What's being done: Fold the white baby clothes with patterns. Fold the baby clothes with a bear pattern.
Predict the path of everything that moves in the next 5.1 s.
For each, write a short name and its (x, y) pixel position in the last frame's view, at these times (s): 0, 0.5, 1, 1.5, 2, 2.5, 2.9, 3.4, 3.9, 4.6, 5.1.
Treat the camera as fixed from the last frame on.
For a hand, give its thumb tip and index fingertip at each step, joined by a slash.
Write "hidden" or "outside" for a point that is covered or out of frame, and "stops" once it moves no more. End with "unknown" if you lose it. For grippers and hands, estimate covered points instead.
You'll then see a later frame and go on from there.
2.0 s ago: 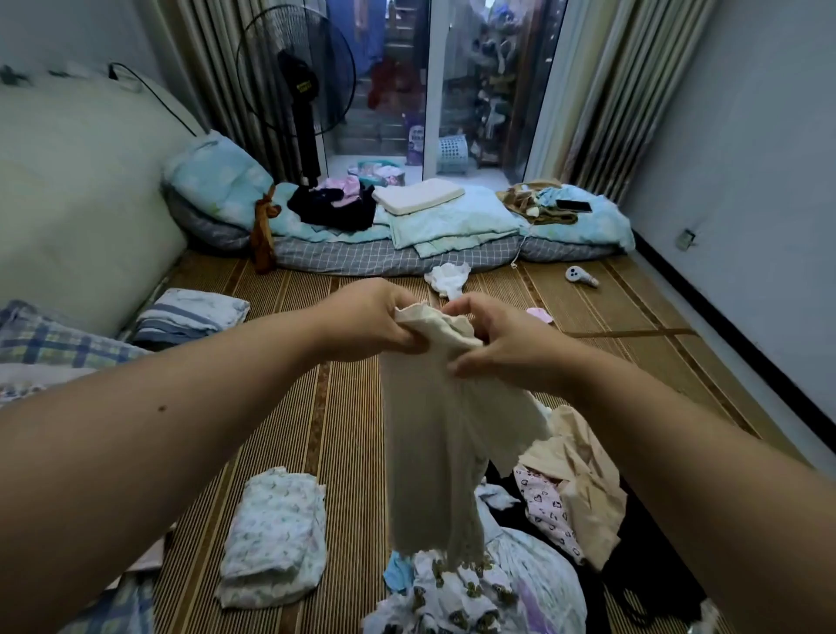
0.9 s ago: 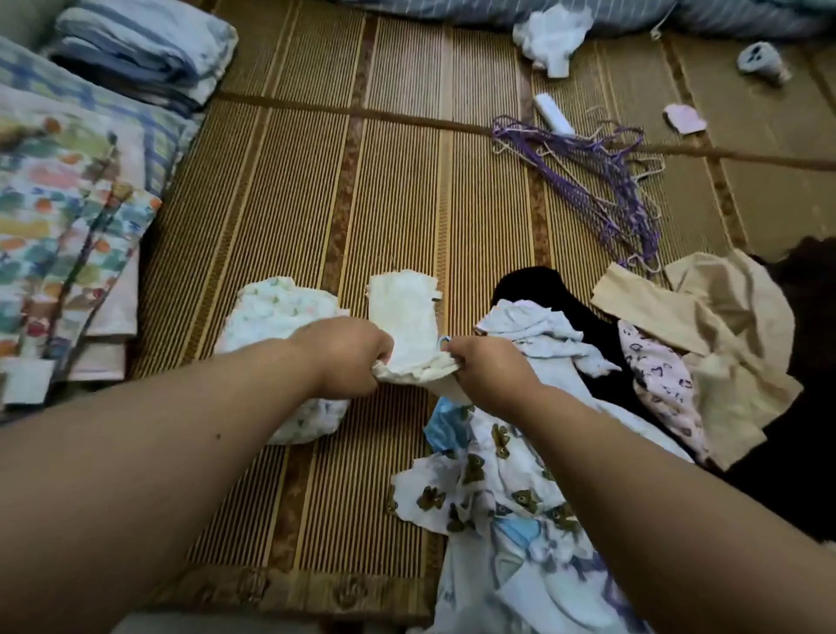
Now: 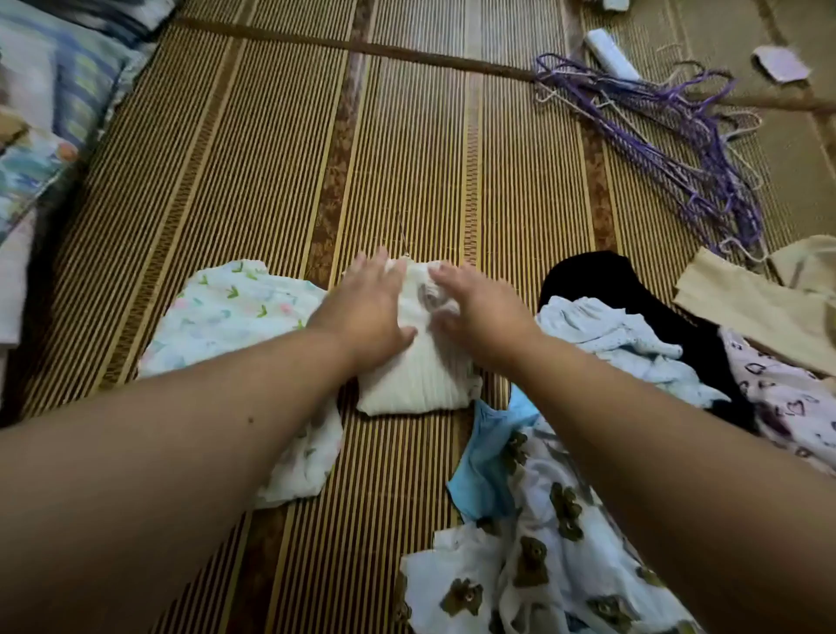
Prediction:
cream baby pants: (418, 350) (415, 323) (388, 282) (154, 298) (218, 348) (207, 391) stops
white dotted baby shirt: (614, 346) (614, 346) (614, 346) (614, 346) (614, 346) (614, 346) (589, 384) (738, 345) hidden hidden hidden
left hand: (416, 323)/(399, 247) (418, 384)/(410, 306) (389, 284)/(356, 259) (109, 291)/(109, 267) (224, 418)/(215, 357) (457, 406)/(447, 342) (571, 462)/(600, 393) outside unknown
right hand: (433, 310)/(430, 255) (406, 385)/(406, 301) (405, 293)/(385, 285) (158, 399)/(121, 310) (229, 444)/(228, 384) (548, 430)/(559, 362) (596, 483)/(636, 415) outside unknown

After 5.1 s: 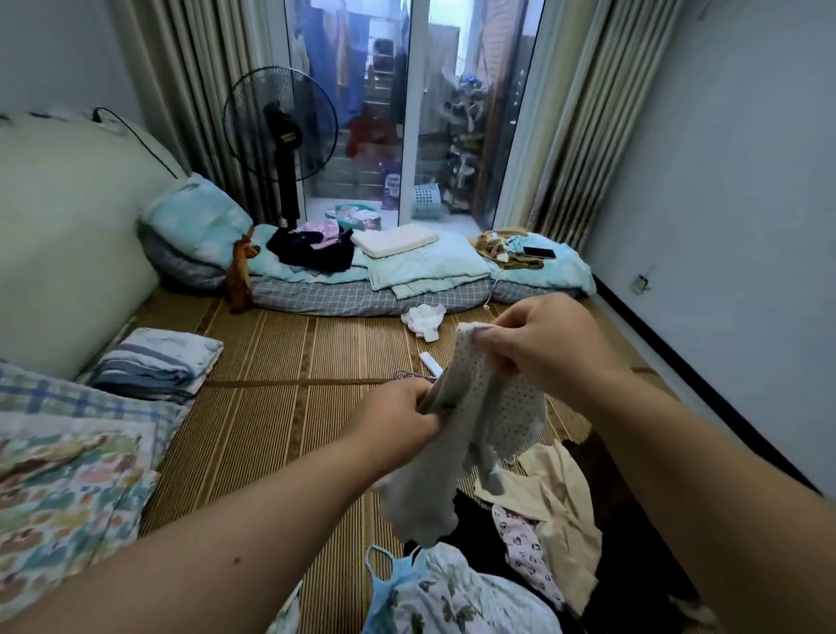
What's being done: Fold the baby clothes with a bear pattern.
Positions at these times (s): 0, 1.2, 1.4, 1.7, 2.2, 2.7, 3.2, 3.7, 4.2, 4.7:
white dotted baby shirt: (464, 425) (404, 449) (420, 438) (443, 457) (373, 444) (364, 403) (354, 542) (353, 576) (345, 593) (348, 576)
left hand: (450, 413)/(445, 420) (440, 364)/(457, 364) (424, 358)/(428, 333) (426, 383)/(428, 376) (375, 391)/(370, 395) (345, 368)/(346, 371) (337, 583)/(340, 577) outside outside (350, 545)/(344, 513)
right hand: (471, 327)/(482, 344) (430, 351)/(437, 347) (444, 379)/(435, 359) (450, 397)/(444, 372) (445, 421)/(437, 431) (420, 393)/(400, 390) (410, 564)/(392, 559) outside/(381, 617) outside (355, 563)/(354, 550)

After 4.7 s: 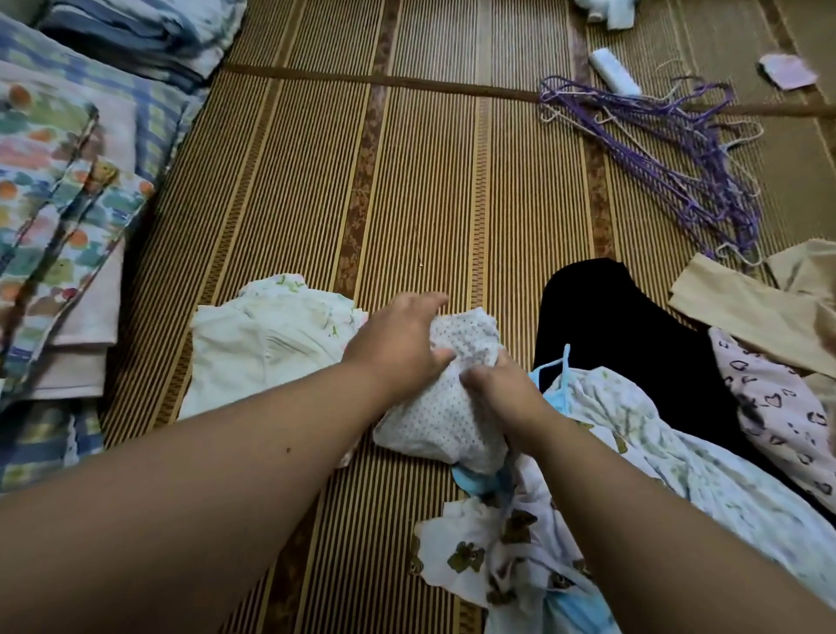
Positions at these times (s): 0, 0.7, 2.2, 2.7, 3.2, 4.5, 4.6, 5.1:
white dotted baby shirt: (448, 392) (449, 364) (264, 377) (250, 368) stops
bear-print baby shirt: (503, 543) (503, 543) (503, 543) (503, 543) (596, 510) hidden hidden hidden
left hand: (455, 347)/(446, 292) (456, 402)/(425, 329) (271, 408)/(256, 344) (465, 469)/(482, 397) (523, 486)/(539, 482) unknown
right hand: (459, 373)/(458, 353) (451, 361)/(459, 350) (273, 414)/(266, 359) (540, 461)/(572, 399) (683, 500)/(687, 514) unknown

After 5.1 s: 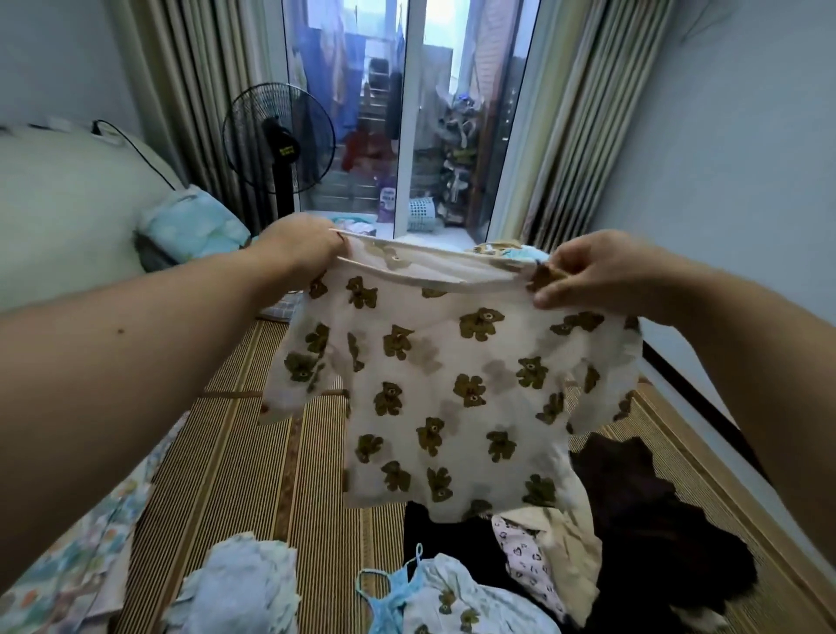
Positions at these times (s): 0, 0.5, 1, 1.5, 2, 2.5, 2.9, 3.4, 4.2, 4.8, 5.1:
bear-print baby shirt: (451, 379) (434, 429) (431, 435) (425, 485) outside outside outside outside outside outside outside
left hand: (346, 243)/(349, 258) (361, 327)/(363, 322) (353, 323)/(346, 342) (342, 392)/(338, 398) (334, 585)/(330, 599) (350, 631)/(351, 632) (366, 579)/(364, 569) (352, 603)/(351, 592) (334, 613)/(326, 608) (377, 618)/(370, 591) (381, 625)/(370, 594)
right hand: (526, 301)/(536, 298) (558, 294)/(546, 311) (532, 322)/(536, 340) (526, 402)/(529, 408) (550, 602)/(553, 607) (502, 613)/(516, 620) (477, 575)/(478, 569) (498, 585)/(507, 572) (522, 609)/(519, 596) (464, 606)/(470, 591) (466, 605)/(490, 595)

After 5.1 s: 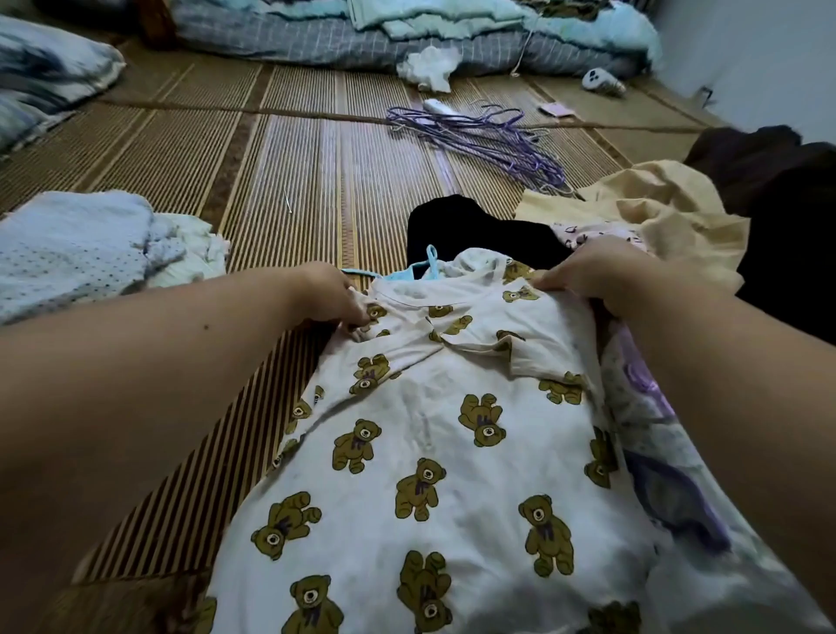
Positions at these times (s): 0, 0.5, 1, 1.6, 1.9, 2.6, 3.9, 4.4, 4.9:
bear-print baby shirt: (451, 451) (439, 429) (441, 355) (454, 412) (456, 409) (453, 315) outside (12, 228) (13, 209)
left hand: (369, 324)/(353, 298) (340, 245)/(357, 216) (337, 209)/(355, 164) (282, 423)/(309, 428) (343, 334)/(338, 323) (366, 214)/(379, 213) outside (17, 164)/(7, 161) (227, 210)/(223, 152)
right hand: (520, 281)/(558, 279) (554, 231)/(570, 211) (565, 190)/(577, 140) (645, 451)/(613, 455) (563, 337)/(575, 311) (569, 245)/(569, 256) (127, 71)/(73, 78) (102, 197)/(145, 193) (429, 201)/(437, 178)

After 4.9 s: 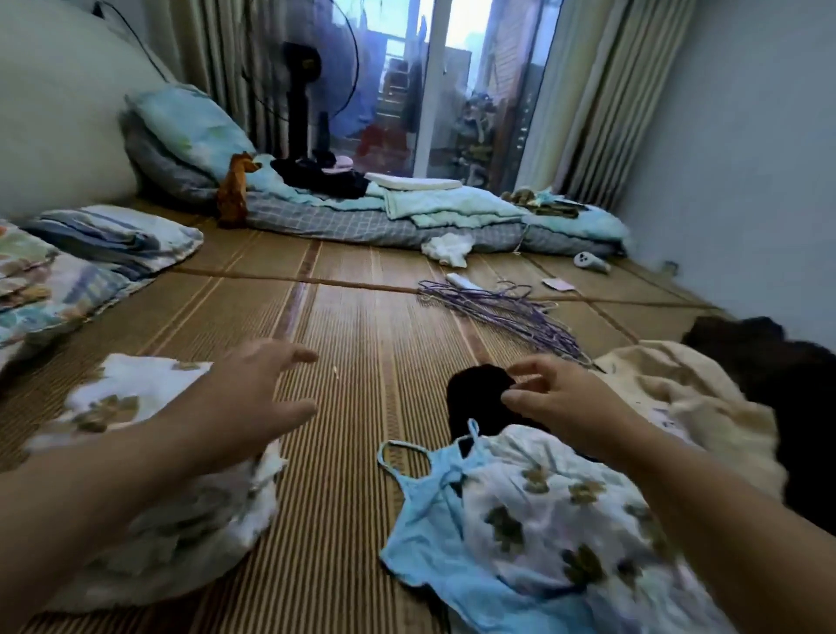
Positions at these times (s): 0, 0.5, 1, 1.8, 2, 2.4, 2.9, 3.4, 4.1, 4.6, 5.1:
bear-print baby shorts: (555, 516) (602, 521) (642, 393) (670, 371) (664, 378) (622, 339) (619, 217) (691, 590) (581, 542) (530, 551) (541, 537)
left hand: (320, 404)/(321, 352) (586, 545)/(557, 521) (588, 321)/(581, 359) (692, 236)/(664, 260) (597, 232)/(607, 219) (571, 62)/(587, 72) outside/(620, 6) outside (502, 452)/(516, 444) (485, 494)/(465, 450) (488, 443)/(490, 433)
right hand: (498, 400)/(500, 375) (652, 521)/(634, 515) (735, 299)/(698, 316) (673, 210)/(655, 204) (701, 176)/(668, 174) (724, 151)/(707, 153) (759, 105)/(722, 120) (777, 608)/outside (619, 424)/(620, 447) (514, 480)/(518, 420) (536, 439)/(525, 426)

